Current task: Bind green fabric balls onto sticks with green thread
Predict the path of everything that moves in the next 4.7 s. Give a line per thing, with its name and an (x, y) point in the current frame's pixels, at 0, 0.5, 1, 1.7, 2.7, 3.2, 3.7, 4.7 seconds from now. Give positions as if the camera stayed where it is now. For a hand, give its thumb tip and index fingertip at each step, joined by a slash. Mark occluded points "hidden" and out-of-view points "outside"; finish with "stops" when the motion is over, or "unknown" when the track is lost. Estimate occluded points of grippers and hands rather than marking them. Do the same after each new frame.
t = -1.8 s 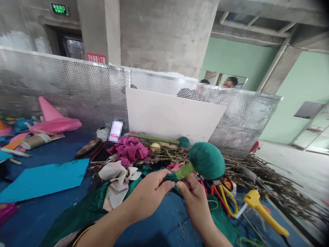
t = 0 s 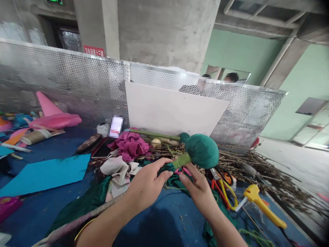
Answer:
stick with green fabric ball: (181, 161) (179, 162) (181, 176) (186, 187) (192, 190) (179, 169) (182, 167) (186, 170)
green thread: (174, 189) (176, 174) (186, 188) (188, 177) (189, 177) (220, 169) (188, 187) (183, 183)
left hand: (170, 171)/(173, 161) (170, 171)/(172, 164) (172, 183)/(173, 178) (172, 191)/(178, 188) (170, 192)/(184, 188) (161, 174)/(169, 168) (168, 176)/(173, 168) (175, 181)/(179, 173)
right hand: (179, 175)/(176, 170) (185, 180)/(180, 176) (186, 177)/(188, 186) (187, 175)/(191, 185) (192, 177)/(188, 174) (237, 170)/(240, 178) (194, 169)/(189, 166) (180, 199)/(183, 188)

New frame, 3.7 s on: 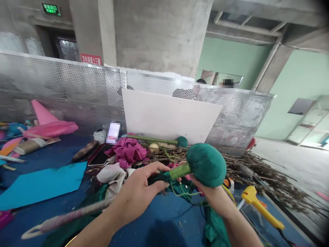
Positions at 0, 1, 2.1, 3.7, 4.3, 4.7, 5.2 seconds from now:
stick with green fabric ball: (179, 172) (183, 175) (185, 191) (183, 177) (179, 169) (182, 172) (178, 173)
green thread: (185, 192) (180, 188) (193, 217) (186, 194) (183, 184) (178, 187) (183, 201)
left hand: (165, 182)/(169, 173) (172, 186)/(177, 178) (173, 197)/(177, 192) (173, 187)/(175, 180) (171, 182)/(172, 175) (174, 184)/(176, 176) (168, 184)/(171, 178)
right hand: (191, 173)/(186, 170) (177, 205)/(181, 193) (187, 175)/(184, 185) (187, 173)/(187, 174) (192, 191)/(184, 207) (181, 197)/(178, 212) (185, 184)/(183, 199)

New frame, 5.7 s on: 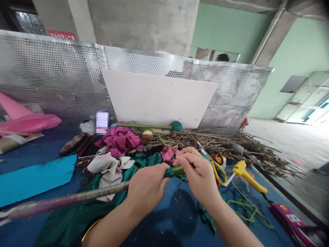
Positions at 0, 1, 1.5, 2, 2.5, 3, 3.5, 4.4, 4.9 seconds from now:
stick with green fabric ball: (177, 171) (181, 177) (175, 165) (178, 168) (172, 159) (175, 163) (180, 173) (173, 156) (170, 159)
green thread: (180, 182) (179, 168) (197, 149) (181, 182) (171, 177) (172, 177) (173, 166) (166, 172) (160, 171)
left hand: (166, 178)/(168, 170) (168, 181)/(174, 180) (160, 171)/(164, 164) (163, 175)/(168, 166) (161, 170)/(167, 162) (161, 173)/(165, 165) (163, 183)/(170, 176) (160, 167)/(164, 158) (158, 166)/(162, 160)
right hand: (180, 157)/(175, 168) (177, 156)/(173, 165) (209, 144)/(208, 149) (186, 151)/(186, 148) (169, 165)/(168, 176) (176, 164)/(174, 171) (168, 166)/(174, 178) (169, 186)/(165, 190) (169, 174)/(167, 194)

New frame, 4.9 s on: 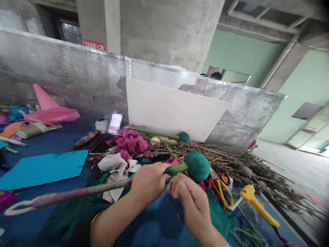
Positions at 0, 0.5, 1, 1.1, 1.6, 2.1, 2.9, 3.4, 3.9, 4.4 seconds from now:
stick with green fabric ball: (179, 168) (184, 181) (188, 186) (189, 186) (178, 170) (183, 169) (177, 159) (183, 165) (183, 164) (186, 165)
green thread: (172, 178) (186, 194) (189, 197) (190, 197) (200, 164) (194, 169) (181, 179) (181, 184) stops
left hand: (167, 173)/(170, 168) (170, 185)/(175, 179) (174, 189)/(184, 184) (175, 189)/(182, 186) (163, 173)/(169, 169) (174, 179)/(173, 170) (171, 166)/(169, 168) (178, 171)/(171, 174) (180, 170)/(172, 172) (183, 173)/(176, 174)
right hand: (181, 182)/(178, 203) (191, 166)/(185, 178) (189, 166)/(180, 172) (189, 165)/(180, 171) (217, 162)/(215, 174) unknown

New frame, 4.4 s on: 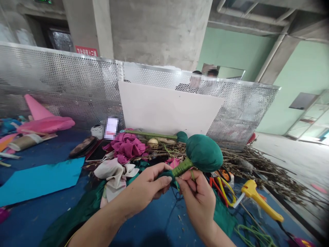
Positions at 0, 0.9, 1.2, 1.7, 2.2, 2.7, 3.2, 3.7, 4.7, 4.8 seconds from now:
stick with green fabric ball: (181, 167) (178, 165) (179, 166) (169, 183) (179, 191) (184, 191) (185, 185) (179, 185) (178, 168) (179, 168)
green thread: (177, 186) (177, 180) (178, 181) (181, 198) (184, 198) (182, 180) (187, 192) (202, 166) (180, 189) (175, 188)
left hand: (178, 176)/(173, 177) (173, 172)/(172, 169) (174, 175)/(173, 170) (171, 186)/(176, 184) (170, 196)/(174, 192) (166, 198)/(178, 190) (163, 186)/(176, 180) (166, 188)/(172, 179) (175, 178)/(175, 178) (177, 180)/(172, 182)
right hand: (180, 179)/(183, 182) (183, 189)/(178, 195) (176, 200)/(174, 213) (185, 186)/(175, 190) (185, 178)/(173, 179) (184, 172)/(183, 185) (189, 171)/(185, 183) (216, 153)/(211, 160) (193, 197)/(181, 214) (190, 194)/(183, 214)

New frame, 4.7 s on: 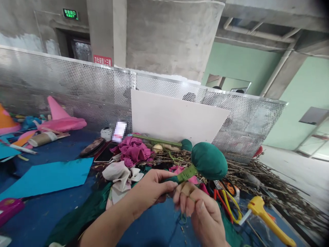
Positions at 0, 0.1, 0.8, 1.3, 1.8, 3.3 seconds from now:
stick with green fabric ball: (186, 175) (186, 175) (177, 185) (183, 194) (189, 200) (191, 190)
green thread: (188, 196) (183, 194) (185, 211) (189, 213) (193, 214) (200, 185)
left hand: (184, 185)/(182, 185) (185, 186)/(180, 189) (175, 192)/(179, 187) (177, 200)/(178, 192) (176, 204)/(181, 202) (171, 191)/(181, 188)
right hand: (201, 204)/(189, 221) (198, 201)/(190, 221) (189, 198)/(184, 210) (194, 190)/(195, 208) (193, 184)/(193, 200) (210, 185)/(213, 199)

